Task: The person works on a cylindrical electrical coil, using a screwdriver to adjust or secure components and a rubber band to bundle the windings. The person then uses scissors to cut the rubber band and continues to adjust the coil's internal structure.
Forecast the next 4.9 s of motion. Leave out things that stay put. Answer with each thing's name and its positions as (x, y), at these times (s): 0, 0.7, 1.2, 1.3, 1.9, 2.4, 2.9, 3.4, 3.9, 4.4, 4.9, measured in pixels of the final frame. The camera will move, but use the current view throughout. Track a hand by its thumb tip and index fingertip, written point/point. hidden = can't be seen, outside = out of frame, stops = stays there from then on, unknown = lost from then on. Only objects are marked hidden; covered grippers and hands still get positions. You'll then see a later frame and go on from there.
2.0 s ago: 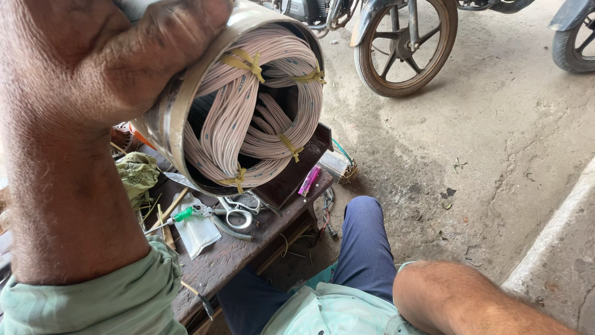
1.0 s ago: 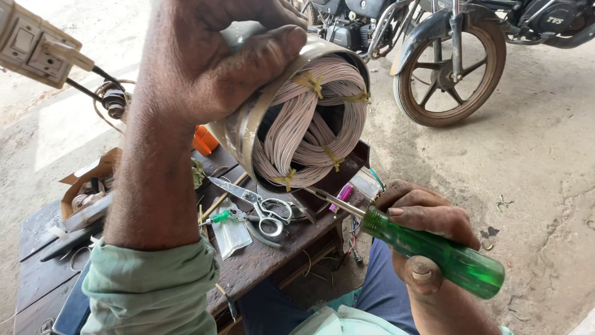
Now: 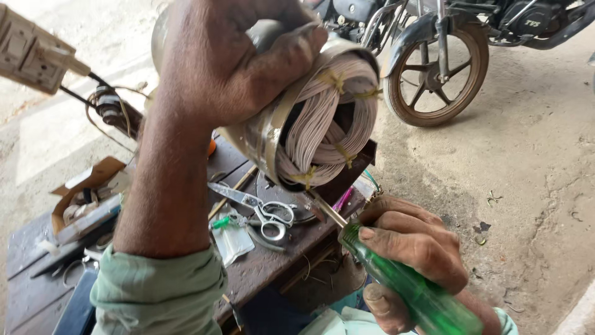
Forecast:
large green-handled screwdriver: (390, 270) (416, 247) (438, 212) (418, 244) (392, 259) (373, 271) (373, 290) (436, 273) (371, 262) (323, 252) (381, 266)
cylindrical motor stator with wire coils: (284, 102) (298, 99) (299, 102) (298, 100) (275, 126) (262, 118) (263, 130) (229, 121) (226, 121) (216, 119) (208, 127)
left hand: (300, 52)/(298, 34) (353, 46)/(352, 24) (354, 69)/(349, 30) (351, 69)/(347, 29) (310, 83)/(314, 64) (314, 83)/(306, 57) (293, 99)/(293, 81) (229, 93)/(231, 108) (223, 85)/(239, 82) (217, 86)/(235, 85) (227, 88)/(239, 87)
right hand: (365, 277)/(363, 229) (408, 264)/(387, 225) (409, 228)/(391, 204) (398, 257)/(384, 221) (358, 274)/(350, 240) (338, 290)/(332, 247) (340, 303)/(341, 259) (443, 302)/(439, 282) (363, 278)/(383, 270) (314, 283)/(328, 272) (391, 284)/(362, 248)

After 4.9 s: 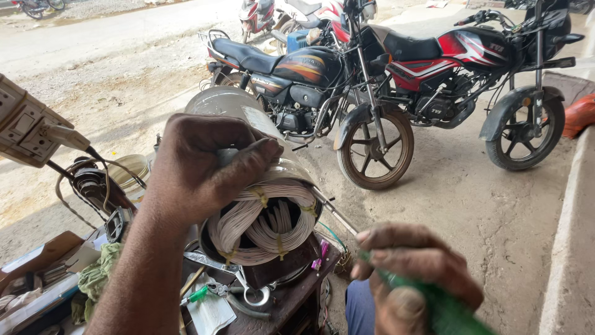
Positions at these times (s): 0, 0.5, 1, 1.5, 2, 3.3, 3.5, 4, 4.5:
large green-handled screwdriver: (395, 274) (421, 261) (398, 271) (326, 243) (405, 265) (376, 277) (405, 262) (393, 265) (420, 257)
cylindrical motor stator with wire coils: (249, 181) (268, 174) (271, 172) (276, 165) (276, 175) (261, 171) (262, 180) stops
left hand: (270, 153)/(272, 153) (292, 156)/(285, 156) (289, 158)/(285, 158) (291, 155)/(285, 155) (283, 156)/(287, 151) (299, 157)/(290, 161) (287, 134)/(282, 141) (283, 135)/(274, 140) (285, 135)/(277, 142)
right hand: (406, 286)/(377, 266) (401, 258)/(384, 242) (386, 257)/(372, 247) (298, 283)/(316, 279) (395, 268)/(379, 245) (345, 253)/(339, 240) (377, 256)/(362, 235) (335, 265)/(337, 243) (366, 245)/(359, 225)

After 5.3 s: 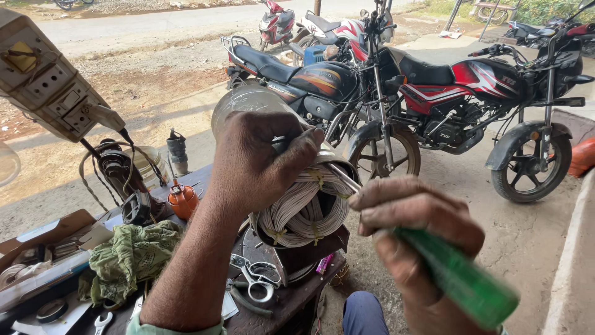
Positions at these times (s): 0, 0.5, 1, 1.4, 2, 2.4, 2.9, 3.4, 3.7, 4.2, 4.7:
large green-handled screwdriver: (418, 242) (340, 287) (316, 290) (386, 265) (302, 314) (284, 240) (300, 228) (288, 201) (305, 217) (308, 231) (361, 282)
cylindrical motor stator with wire coils: (284, 169) (284, 167) (283, 166) (280, 171) (287, 170) (292, 171) (297, 169) (301, 165) (298, 168) (296, 169) (291, 169)
left hand: (317, 136)/(305, 149) (315, 133)/(296, 153) (318, 133)/(295, 156) (317, 130)/(301, 151) (310, 130)/(314, 137) (304, 134)/(310, 141) (301, 133)/(308, 138) (303, 132)/(308, 138) (295, 135)/(303, 142) stops
right hand: (379, 223)/(371, 212) (296, 271)/(304, 253) (272, 271)/(281, 250) (327, 249)/(333, 238) (260, 284)/(284, 265) (243, 302)/(267, 288) (279, 285)/(283, 277) (246, 288)/(259, 258) (278, 280)/(291, 260) (287, 281)/(303, 263) (315, 270)/(329, 247)

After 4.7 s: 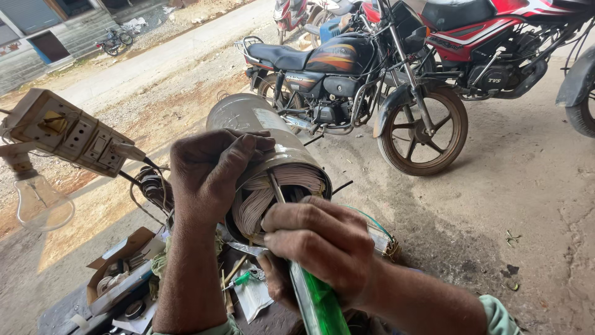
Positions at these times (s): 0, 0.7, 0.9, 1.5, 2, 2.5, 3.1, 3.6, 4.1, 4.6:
large green-handled screwdriver: (305, 274) (369, 272) (369, 261) (363, 280) (372, 282) (390, 273) (393, 316) (311, 261) (294, 251) (292, 254)
cylindrical motor stator with wire coils: (268, 169) (265, 172) (266, 169) (262, 170) (263, 168) (262, 168) (292, 210) stops
left hand: (247, 140)/(260, 144) (278, 216)/(260, 179) (274, 204)/(260, 174) (253, 199)/(249, 179) (251, 202)/(242, 181) (252, 201)/(237, 185) (177, 316)/(186, 305) outside outside outside
right hand: (254, 269)/(274, 245) (326, 249)/(334, 238) (327, 246)/(332, 238) (325, 280)/(337, 262) (352, 292)/(360, 270) (380, 280)/(370, 262) (368, 320)/(365, 301) (320, 261)/(299, 264) (299, 251)/(286, 253) (364, 274)/(360, 270)

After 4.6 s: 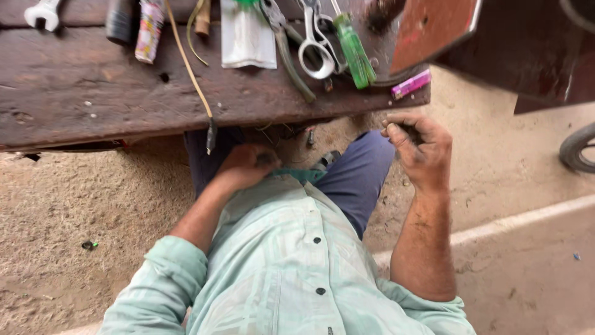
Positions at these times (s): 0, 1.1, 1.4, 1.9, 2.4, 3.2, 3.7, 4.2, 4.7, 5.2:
thin yellow tying strip: hidden hidden (267, 176) (278, 156) (288, 139) (344, 198) (344, 182) (332, 183) (328, 147) (351, 155)
left hand: (284, 161)/(279, 153) (259, 168)/(263, 153) (252, 169)/(259, 152) (248, 134)/(244, 124) (308, 152)/(306, 136) (265, 143)/(268, 159) (282, 180)/(276, 149) (327, 205)/(322, 203) (247, 46)/(244, 6) outside
right hand: (389, 129)/(388, 121) (289, 170)/(290, 162) (276, 179)/(279, 170) (261, 193)/(263, 183) (271, 214)/(276, 204) (534, 210)/(505, 189) (399, 185)/(381, 167) (394, 202)/(381, 127) (353, 179)/(357, 168) (373, 183)/(379, 174)

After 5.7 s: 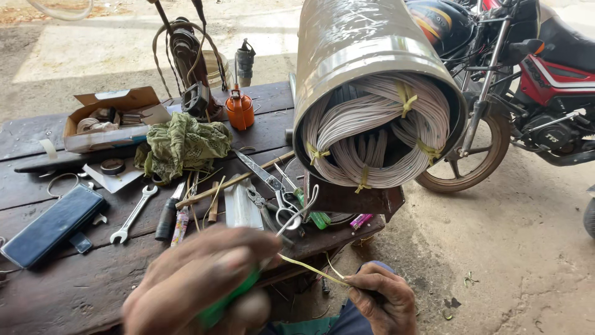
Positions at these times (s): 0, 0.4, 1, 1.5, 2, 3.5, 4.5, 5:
small green-handled hook tool: (265, 261) (300, 241) (315, 249) (293, 223) (300, 225) stops
thin yellow tying strip: (325, 275) (326, 283) (423, 237) (406, 211) (400, 209) (405, 218) (382, 211) (398, 211)
left hand: (255, 297)/(246, 255) (314, 245)/(346, 160) (307, 262)/(331, 232) (289, 278)/(299, 254) (292, 299)/(309, 258) (301, 300)/(325, 268) (297, 297)/(319, 270) (290, 293)/(311, 269)
right hand: (352, 292)/(348, 281) (351, 302)/(349, 288) (460, 275)/(473, 267) (438, 237)/(453, 221) (438, 237)/(446, 223) (432, 246)/(442, 247) (406, 230)/(417, 230) (426, 238)/(432, 235)

